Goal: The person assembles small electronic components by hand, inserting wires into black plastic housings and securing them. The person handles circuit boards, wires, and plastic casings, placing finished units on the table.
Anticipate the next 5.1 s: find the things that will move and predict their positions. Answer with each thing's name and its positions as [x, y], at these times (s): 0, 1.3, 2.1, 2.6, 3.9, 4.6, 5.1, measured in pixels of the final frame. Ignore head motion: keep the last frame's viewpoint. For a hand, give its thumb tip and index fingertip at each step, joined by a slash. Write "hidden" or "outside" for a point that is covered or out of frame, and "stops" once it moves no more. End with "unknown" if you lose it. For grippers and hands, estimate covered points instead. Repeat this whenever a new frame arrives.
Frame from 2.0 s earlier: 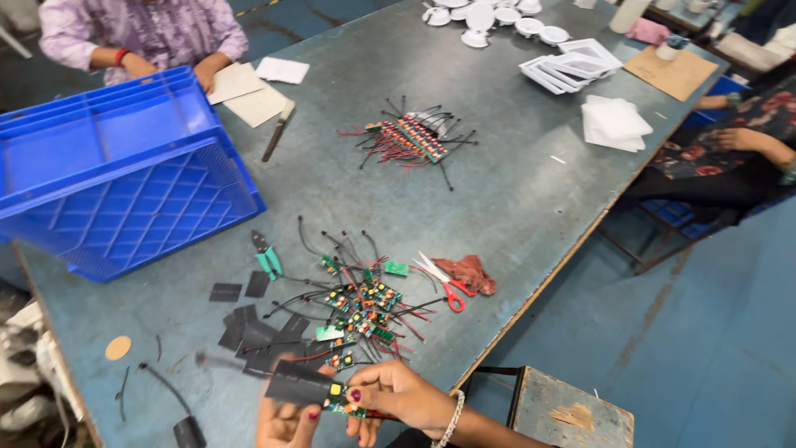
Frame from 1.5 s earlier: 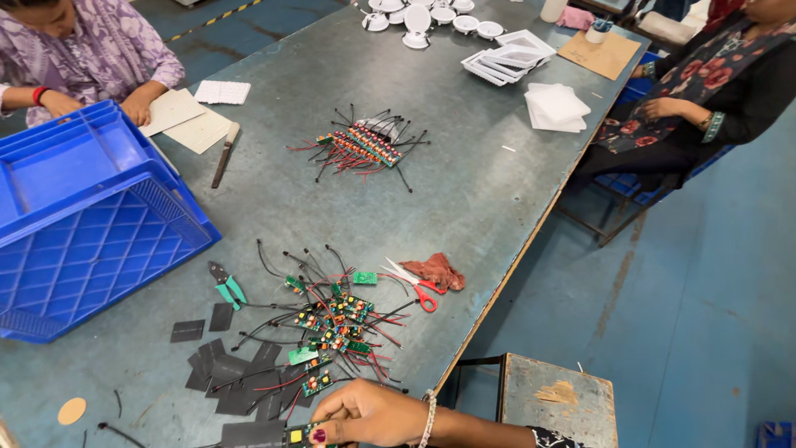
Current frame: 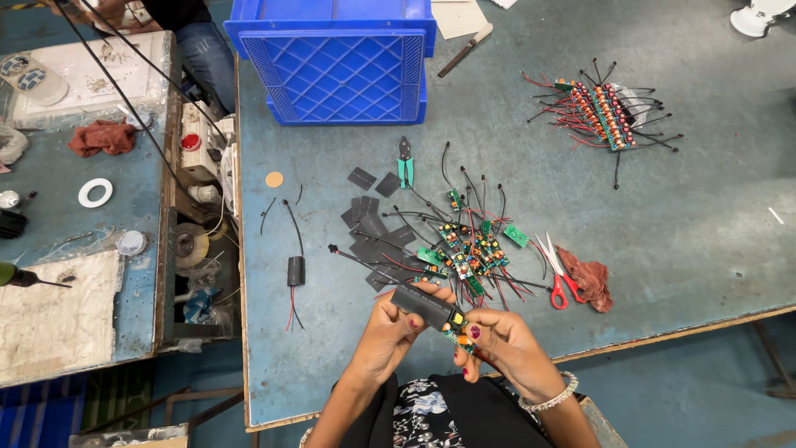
black plastic sleeve: [420, 305] [420, 300] [425, 305] [410, 307] [408, 309] [410, 312] [424, 270]
wired green circuit board: [458, 329] [453, 324] [457, 326] [449, 328] [425, 330] [423, 333] [449, 304]
left hand: [421, 317]/[432, 289] [430, 309]/[439, 285] [413, 318]/[406, 312] [387, 283]/[400, 274] [384, 260]/[391, 293] [402, 262]/[402, 300] [408, 291]/[389, 271]
right hand: [475, 328]/[460, 338] [466, 322]/[450, 330] [466, 322]/[454, 332] [439, 331]/[433, 323] [438, 331]/[423, 339] [435, 330]/[420, 336] [443, 314]/[441, 310]

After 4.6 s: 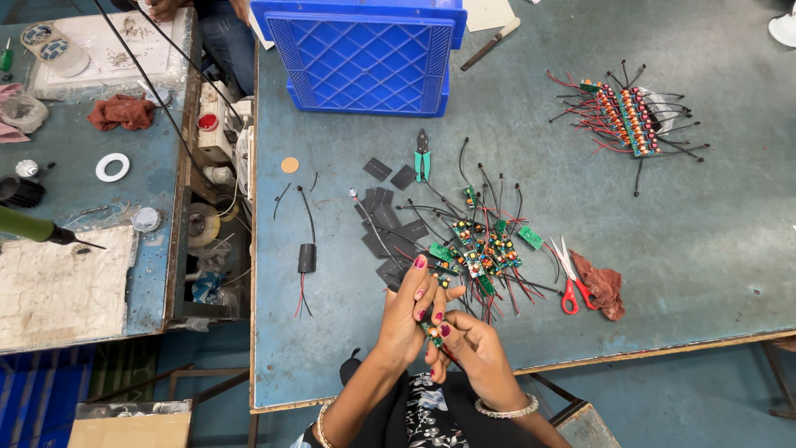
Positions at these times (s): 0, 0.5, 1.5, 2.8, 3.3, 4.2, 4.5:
black plastic sleeve: [423, 309] [437, 268] [434, 271] [421, 300] [419, 295] [425, 279] [427, 279]
wired green circuit board: [433, 331] [460, 303] [452, 306] [446, 334] [443, 328] [436, 312] [432, 310]
left hand: [417, 259]/[414, 297] [421, 288]/[403, 266] [429, 305]/[423, 289] [422, 312]/[440, 292] [427, 322]/[435, 286] [425, 303]/[419, 289] [423, 304]/[419, 292]
right hand: [446, 329]/[430, 334] [454, 313]/[452, 309] [445, 313]/[447, 307] [461, 323]/[446, 337] [458, 321]/[442, 334] [435, 325]/[442, 304] [430, 327]/[440, 311]

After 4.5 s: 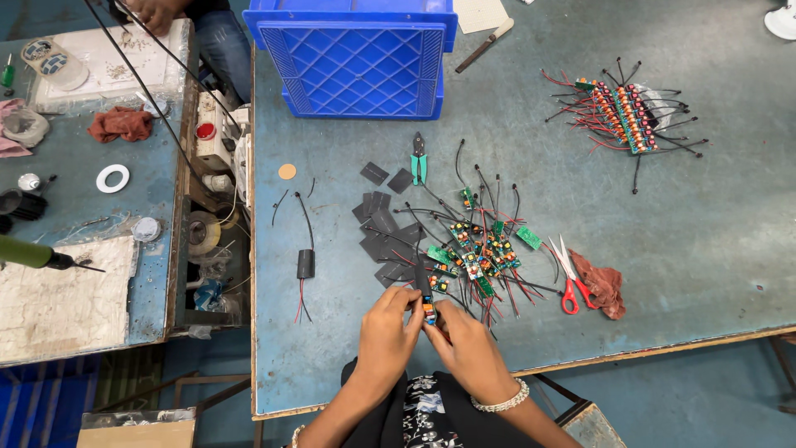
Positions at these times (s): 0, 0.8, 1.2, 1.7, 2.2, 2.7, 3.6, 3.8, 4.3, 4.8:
black plastic sleeve: [423, 279] [418, 296] [412, 294] [406, 288] [402, 296] [392, 286] [389, 296] [394, 301] [387, 284] [399, 279]
wired green circuit board: [429, 310] [423, 321] [418, 318] [410, 315] [409, 323] [412, 312] [404, 316] [408, 321] [411, 311] [417, 312]
left hand: [420, 304]/[415, 293] [414, 315]/[411, 308] [410, 312]/[406, 301] [400, 309]/[397, 303] [398, 320]/[393, 313] [399, 315]/[393, 309] [383, 262]/[383, 293] [395, 268]/[390, 299] [402, 272]/[403, 295] [412, 277]/[422, 281]
right hand: [427, 327]/[437, 311] [430, 340]/[430, 298] [428, 335]/[424, 296] [418, 331]/[412, 297] [417, 336]/[410, 307] [423, 326]/[416, 304] [413, 330]/[414, 308] [416, 334]/[419, 309] [421, 322]/[429, 303] [418, 327]/[420, 309]

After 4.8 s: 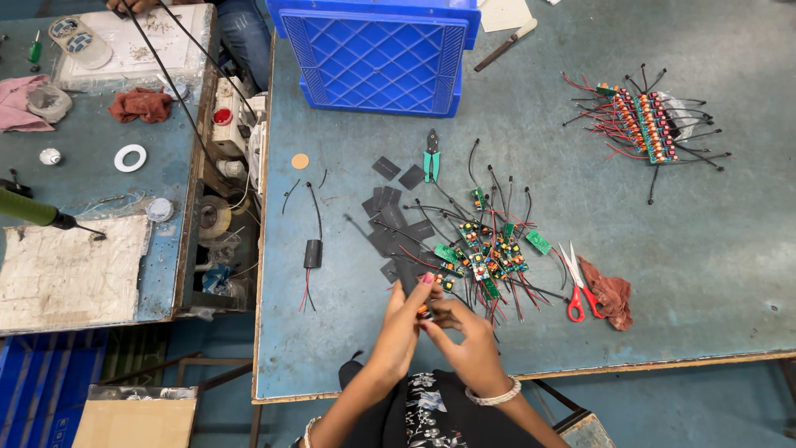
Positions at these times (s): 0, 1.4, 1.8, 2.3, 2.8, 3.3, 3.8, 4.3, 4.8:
black plastic sleeve: [408, 276] [431, 278] [431, 278] [428, 277] [428, 277] [428, 276] [410, 289] [416, 304] [406, 323]
wired green circuit board: [423, 311] [447, 311] [441, 310] [434, 306] [432, 305] [432, 305] [431, 315] [446, 331] [420, 342]
left hand: [421, 276]/[430, 280] [423, 294]/[404, 268] [428, 310]/[415, 274] [415, 304]/[419, 278] [417, 303]/[417, 283] [417, 301]/[413, 283] [404, 288]/[420, 268] [427, 317]/[445, 299] [381, 255]/[388, 289]
right hand: [423, 326]/[426, 308] [455, 313]/[446, 307] [439, 319]/[440, 309] [431, 319]/[437, 312] [431, 318]/[433, 313] [431, 315]/[434, 311] [441, 318]/[430, 316] [465, 331]/[448, 321] [431, 344]/[428, 343]

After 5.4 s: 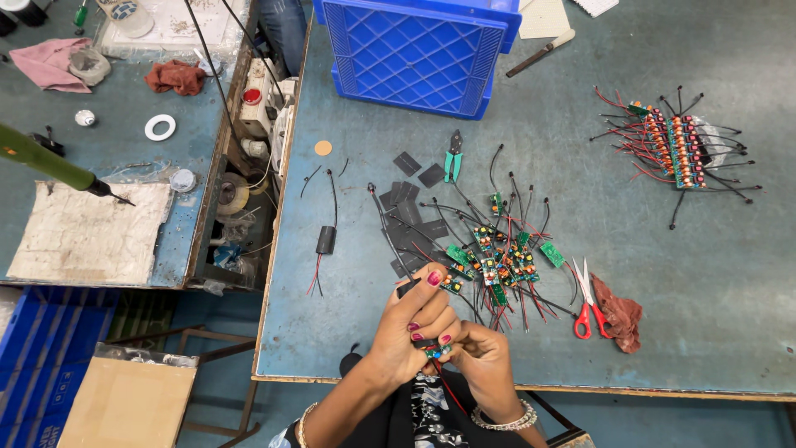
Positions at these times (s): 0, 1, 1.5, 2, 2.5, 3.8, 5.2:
black plastic sleeve: [418, 314] [435, 312] [438, 312] [457, 343] [465, 350] [426, 305] [419, 313]
wired green circuit board: [433, 348] [454, 351] [457, 341] [461, 332] [471, 337] [429, 309] [424, 316]
left hand: [432, 273]/[438, 285] [443, 273]/[437, 308] [459, 287]/[440, 327] [484, 343]/[466, 371] [492, 353]/[476, 389] [407, 259]/[414, 291] [413, 271]/[414, 305]
right hand: [447, 346]/[443, 348] [455, 348]/[474, 332] [462, 342]/[483, 344] [479, 339]/[488, 330] [488, 339]/[489, 328] [442, 325]/[440, 307] [445, 331]/[443, 322]

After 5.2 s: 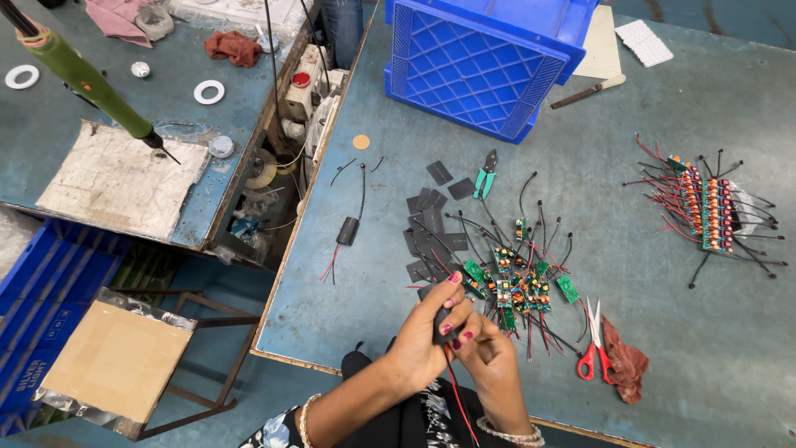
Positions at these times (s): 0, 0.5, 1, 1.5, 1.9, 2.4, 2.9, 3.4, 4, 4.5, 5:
black plastic sleeve: [440, 316] [459, 339] [440, 301] [322, 231] [330, 232] stops
wired green circuit board: [442, 321] [458, 328] [440, 301] [322, 231] [330, 232] stops
black plastic sleeve: [419, 270] [419, 270] [419, 270] [419, 270] [419, 270] [416, 263] [404, 265] [450, 301] [450, 300] [412, 261] [413, 253]
wired green circuit board: hidden hidden hidden hidden hidden [501, 290] [523, 315] [495, 324] [484, 325] [530, 323] [504, 351]
left hand: [449, 273]/[444, 306] [486, 332]/[495, 336] [440, 293]/[442, 282] [328, 225]/[318, 216] [325, 222]/[318, 212] [421, 270]/[415, 248] [410, 271]/[403, 253] [446, 313]/[454, 285] [453, 290]/[469, 266] [389, 223]/[406, 243] [386, 215]/[410, 234]
right hand: [463, 340]/[461, 330] [481, 359]/[480, 329] [455, 319]/[455, 301] [452, 321]/[453, 304] [465, 291]/[471, 277] [485, 285]/[494, 286] [525, 307]/[522, 293] [482, 304]/[476, 296] [474, 303]/[472, 301] [515, 334]/[523, 292] [493, 370]/[497, 329]

